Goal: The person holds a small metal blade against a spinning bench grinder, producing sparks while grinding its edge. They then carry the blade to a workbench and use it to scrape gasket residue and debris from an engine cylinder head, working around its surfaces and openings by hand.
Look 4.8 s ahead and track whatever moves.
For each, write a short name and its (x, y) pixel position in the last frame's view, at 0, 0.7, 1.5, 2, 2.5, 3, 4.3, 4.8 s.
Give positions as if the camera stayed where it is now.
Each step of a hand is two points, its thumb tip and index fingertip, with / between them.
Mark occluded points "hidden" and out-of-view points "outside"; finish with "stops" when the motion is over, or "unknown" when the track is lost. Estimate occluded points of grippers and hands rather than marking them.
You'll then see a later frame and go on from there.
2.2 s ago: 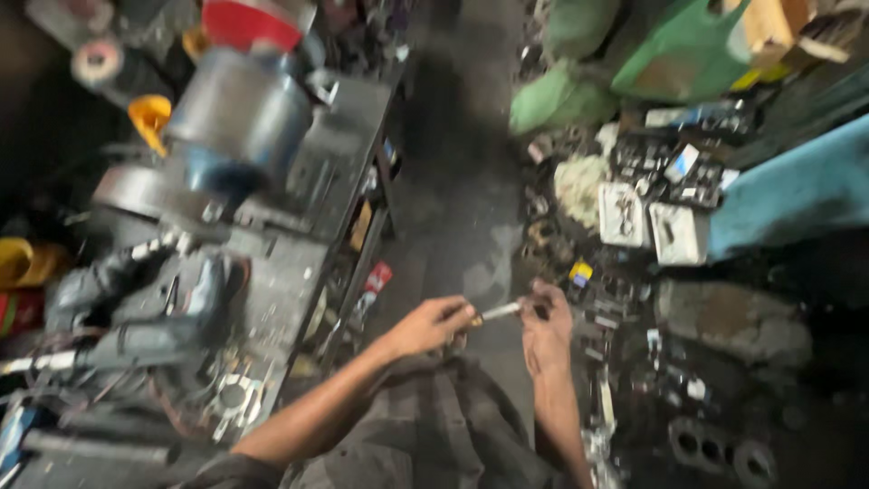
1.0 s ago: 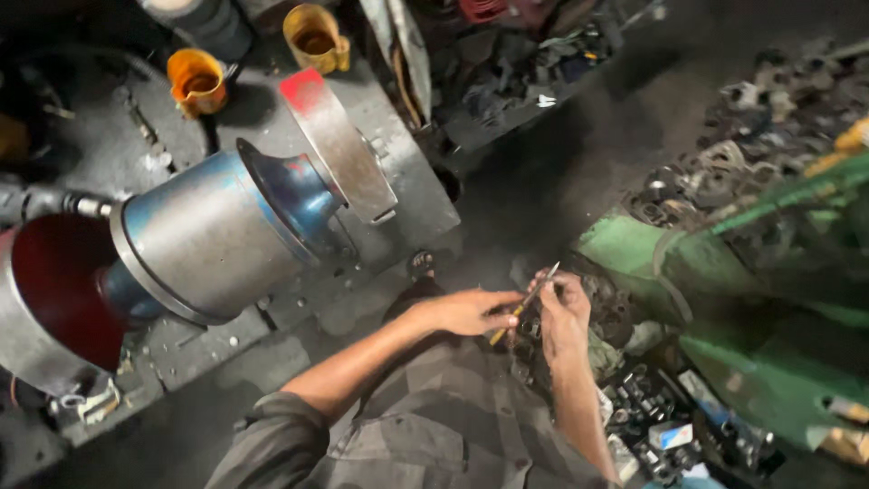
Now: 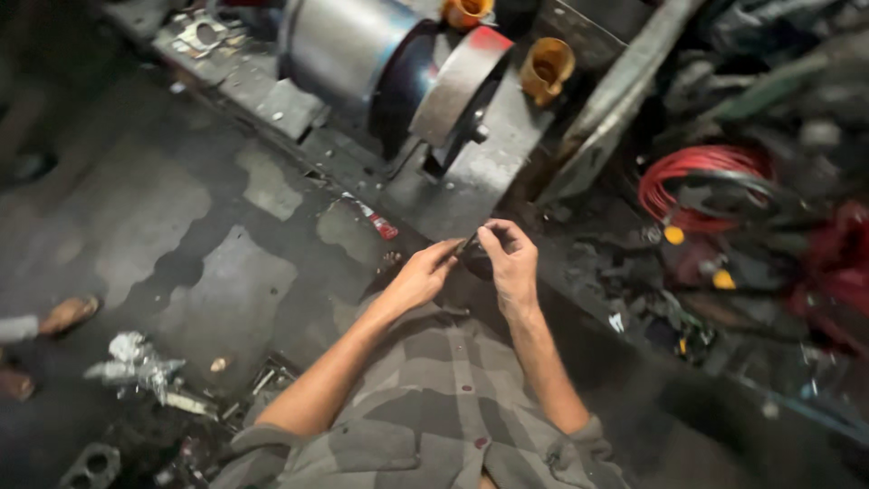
small metal blade with yellowish grip: (464, 247) (450, 189) (451, 195) stops
left hand: (458, 260)/(466, 241) (438, 215)/(449, 200) (442, 215)/(452, 198) (443, 218)/(455, 202) (436, 218)/(449, 197) (439, 216)/(454, 207) stops
right hand: (483, 233)/(483, 230) (463, 179)/(465, 177) (466, 182)/(469, 178) (466, 186)/(469, 183) (475, 198)/(479, 191) (471, 185)/(472, 181) (473, 187)/(476, 185) (469, 180)/(472, 178)

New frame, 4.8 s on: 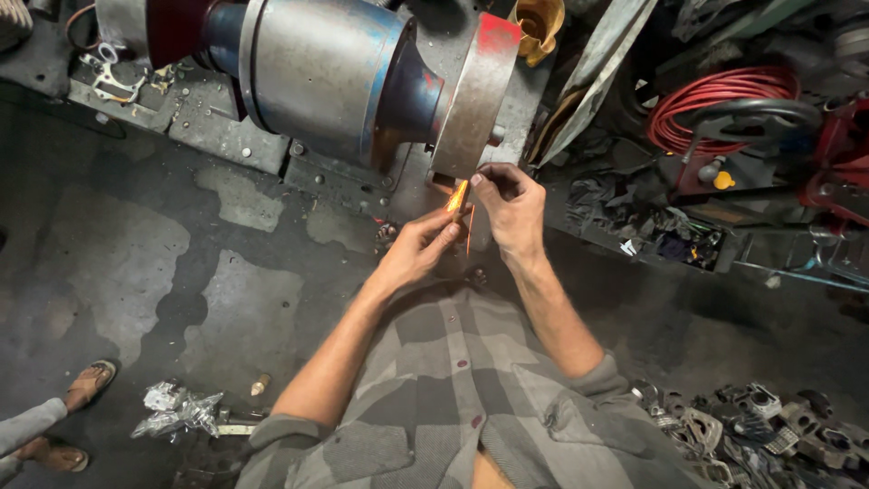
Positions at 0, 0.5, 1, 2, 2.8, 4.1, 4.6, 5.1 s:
small metal blade with yellowish grip: (463, 198) (472, 208) (459, 202) (480, 208) (458, 199) stops
right hand: (476, 177)/(477, 173) (494, 198)/(490, 191) (475, 184)/(478, 181) (499, 205)/(499, 196) (473, 185)/(474, 180) (484, 193)/(485, 185) (473, 184)/(474, 178) (476, 186)/(477, 180)

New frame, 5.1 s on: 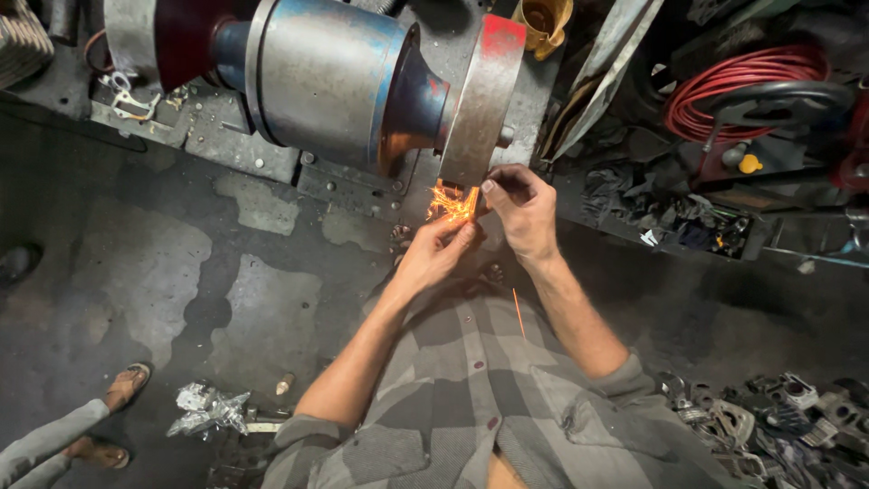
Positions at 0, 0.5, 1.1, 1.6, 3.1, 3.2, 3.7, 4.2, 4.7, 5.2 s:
left hand: (475, 228)/(484, 212) (475, 234)/(479, 209) (470, 227)/(480, 206) (476, 235)/(485, 224) (471, 226)/(485, 225) (470, 233)/(475, 227) (460, 222)/(469, 211) (466, 223)/(481, 216) (471, 227)/(475, 215) (465, 223)/(471, 213)

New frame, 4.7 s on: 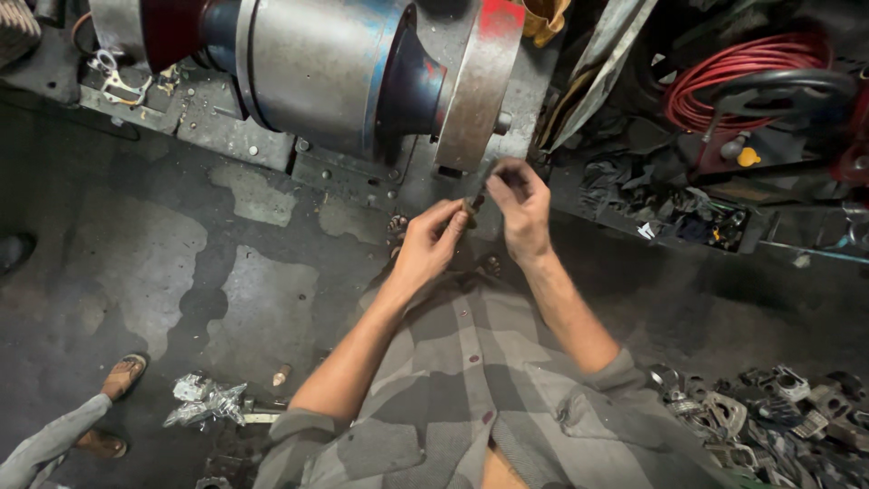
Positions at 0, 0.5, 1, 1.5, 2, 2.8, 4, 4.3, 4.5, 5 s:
small metal blade with yellowish grip: (479, 198) (476, 193) (473, 190) (490, 201) (478, 191) (473, 187) (471, 187) (472, 186) (474, 186) (497, 195)
right hand: (491, 181)/(494, 171) (493, 178)/(496, 169) (485, 171)/(487, 166) (506, 184)/(503, 177) (489, 176)/(495, 169) (485, 172)/(487, 164) (484, 176)/(487, 171) (485, 173)/(488, 169) (485, 173)/(487, 167) (512, 192)/(512, 179)

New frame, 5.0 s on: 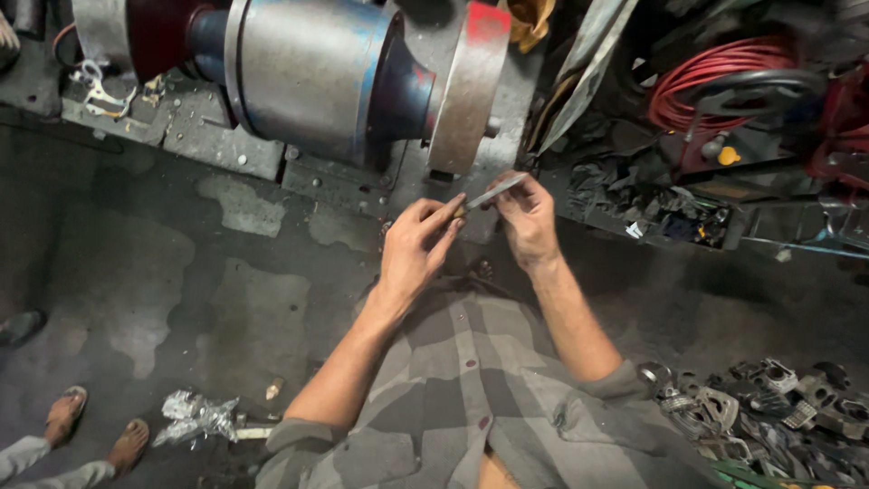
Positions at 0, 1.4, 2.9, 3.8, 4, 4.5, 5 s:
small metal blade with yellowish grip: (485, 197) (465, 193) (467, 192) (476, 191) (470, 189) (467, 191) (484, 197)
right hand: (500, 194)/(499, 182) (475, 181)/(477, 176) (476, 175)/(479, 168) (495, 185)/(498, 174) (483, 180)/(486, 173) (477, 179)/(479, 174) (501, 194)/(501, 184)

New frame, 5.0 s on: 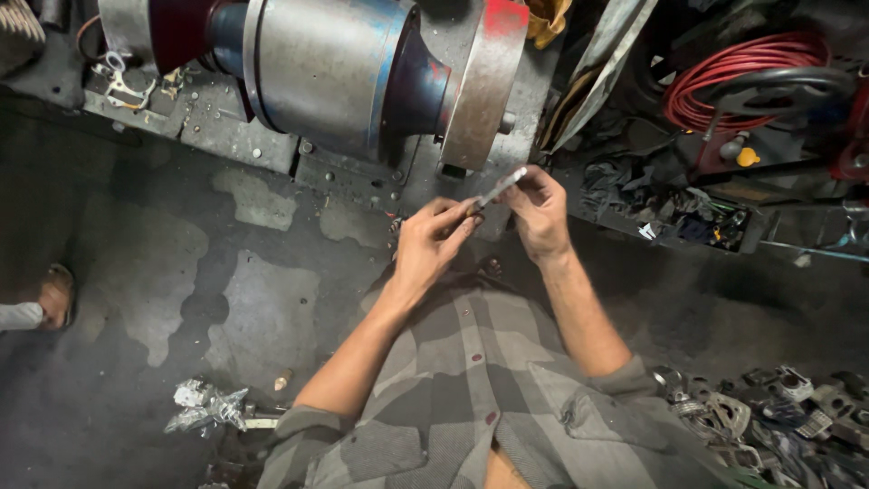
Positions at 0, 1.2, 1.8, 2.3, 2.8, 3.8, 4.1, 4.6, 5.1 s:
small metal blade with yellowish grip: (492, 193) (475, 185) (475, 186) (493, 192) (481, 188) (483, 190) (491, 197) (479, 186) (478, 183)
left hand: (474, 223)/(473, 200) (461, 193)/(483, 197) (465, 200)/(488, 202) (473, 221)/(470, 199) (466, 204)/(477, 199) (478, 203)/(489, 209) (476, 215)/(482, 208) (464, 198)/(474, 194) (464, 192)/(479, 190)
right hand: (508, 190)/(509, 180) (487, 175)/(491, 169) (485, 174)/(489, 169) (513, 184)/(509, 176) (493, 179)/(498, 173) (492, 177)/(494, 172) (507, 185)/(506, 172) (491, 176)/(495, 169) (490, 171)/(493, 166)

